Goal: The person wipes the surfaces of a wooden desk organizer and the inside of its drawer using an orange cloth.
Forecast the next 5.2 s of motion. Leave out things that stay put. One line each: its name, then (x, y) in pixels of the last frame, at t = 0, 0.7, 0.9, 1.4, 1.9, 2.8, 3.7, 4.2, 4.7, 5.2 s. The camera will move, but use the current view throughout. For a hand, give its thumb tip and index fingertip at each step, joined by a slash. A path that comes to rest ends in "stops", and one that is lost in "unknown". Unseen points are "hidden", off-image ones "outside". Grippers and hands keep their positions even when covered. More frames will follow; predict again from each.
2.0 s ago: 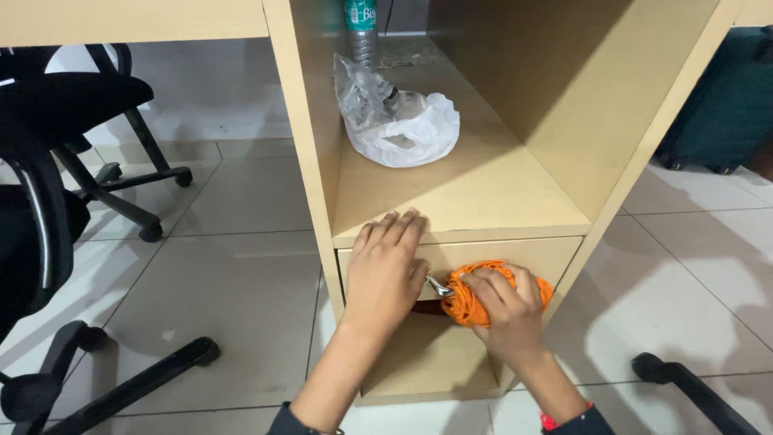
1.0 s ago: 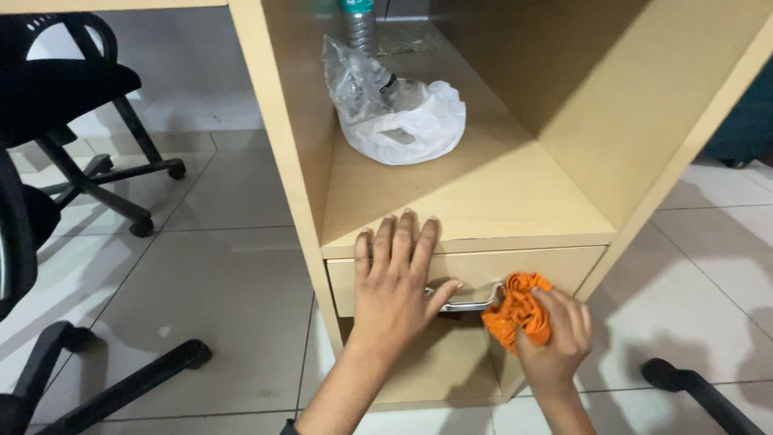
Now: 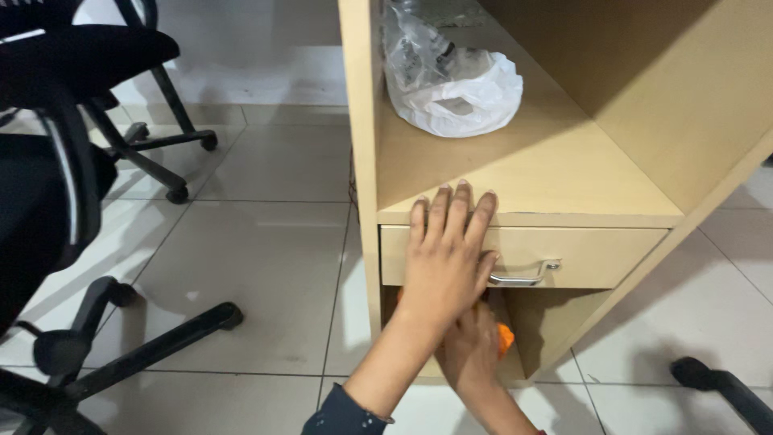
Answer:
orange cloth: (502, 337) (400, 348) (397, 348) (394, 350) (408, 369) (614, 293) (607, 318) (528, 222) (533, 241) (463, 240)
left hand: (495, 256)/(488, 192) (375, 273)/(355, 224) (347, 295)/(339, 246) (347, 371)/(348, 334) (398, 416)/(398, 372) (558, 299)/(595, 246) (542, 297)/(580, 247) (521, 333)/(522, 296) (473, 339)/(478, 290) (336, 262)/(321, 206)
right hand: (434, 333)/(445, 297) (336, 349)/(326, 324) (331, 356)/(330, 329) (356, 383)/(346, 370) (397, 400)/(389, 391) (603, 304)/(629, 289) (614, 312)/(633, 309) (524, 246)/(520, 206) (533, 258)/(531, 215) (456, 230)/(458, 197)

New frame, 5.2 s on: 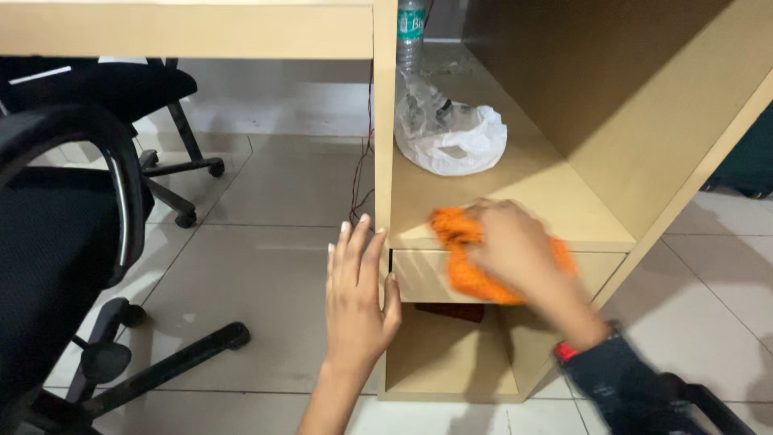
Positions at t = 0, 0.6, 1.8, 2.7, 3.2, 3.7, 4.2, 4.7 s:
orange cloth: (483, 256) (508, 254) (583, 207) (658, 325) (603, 313) (592, 316) (540, 222) (510, 235)
wooden drawer with metal handle: (495, 278) (502, 284) (532, 329) (567, 349) stops
white plastic bag: (449, 133) (449, 133) (449, 133) (486, 257) (499, 272) (480, 258) (511, 248) (511, 248)
left hand: (385, 275)/(375, 228) (493, 308)/(493, 280) (515, 393)/(501, 376) (508, 416)/(518, 385) (476, 312)/(465, 263) (450, 284)/(447, 263) (444, 258)/(440, 232) (482, 334)/(482, 277)
right hand: (477, 248)/(478, 220) (505, 268)/(497, 236) (566, 210)/(547, 157) (651, 313)/(590, 247) (566, 313)/(543, 271) (560, 314)/(531, 277) (529, 217)/(533, 191) (493, 233)/(497, 213)

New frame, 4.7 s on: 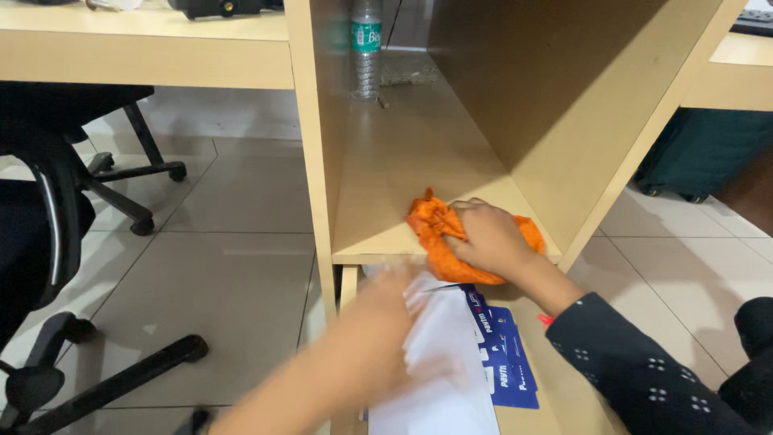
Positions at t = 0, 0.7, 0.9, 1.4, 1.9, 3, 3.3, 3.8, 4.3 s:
orange cloth: (461, 242) (576, 365) (542, 326) (596, 275) (627, 136) outside outside hidden outside
wooden drawer with metal handle: (489, 369) (463, 336) (452, 330) (490, 326) (527, 178) stops
left hand: (428, 345)/(429, 286) (453, 387)/(458, 310) (440, 343)/(445, 247) (476, 327)/(453, 244) (582, 292)/(572, 206) unknown
right hand: (444, 240)/(449, 220) (503, 388)/(496, 368) (494, 341)/(483, 321) (578, 308)/(587, 258) (628, 154)/(635, 138) outside outside unknown

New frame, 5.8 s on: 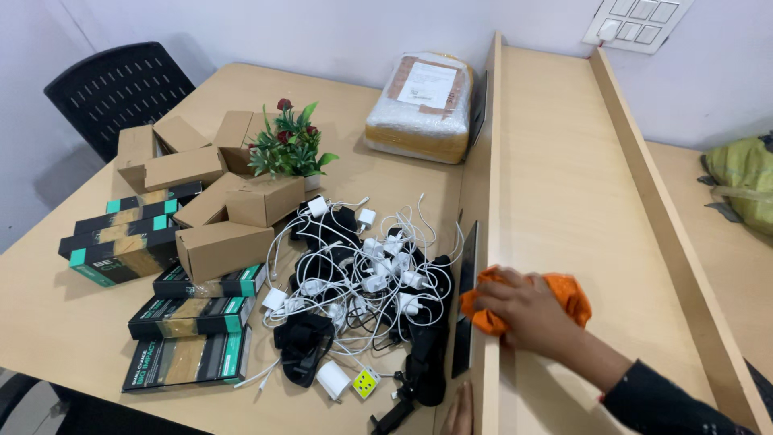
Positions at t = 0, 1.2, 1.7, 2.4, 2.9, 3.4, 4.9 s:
orange cloth: (525, 302) (519, 391) (519, 318) outside outside outside outside
left hand: (503, 417)/(473, 375) outside/(470, 382) outside/(467, 379) outside/(486, 402) outside outside outside
right hand: (507, 328)/(478, 305) (491, 413)/(464, 388) (490, 331)/(477, 295) outside outside outside outside

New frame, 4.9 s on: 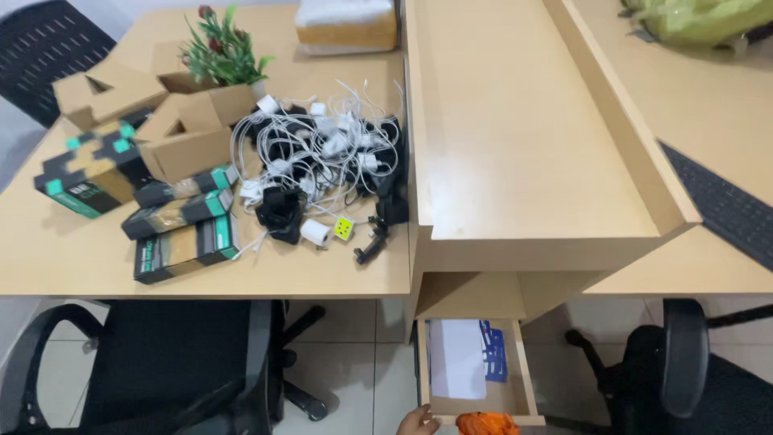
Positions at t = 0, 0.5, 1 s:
orange cloth: (487, 424) (415, 356) (366, 321)
wooden drawer with metal handle: (473, 375) (482, 361) (482, 361)
left hand: (447, 412)/(433, 394) (383, 360)/(384, 351) (342, 299)/(340, 305)
right hand: (469, 399)/(474, 381) (418, 351)/(415, 332) (365, 306)/(370, 294)

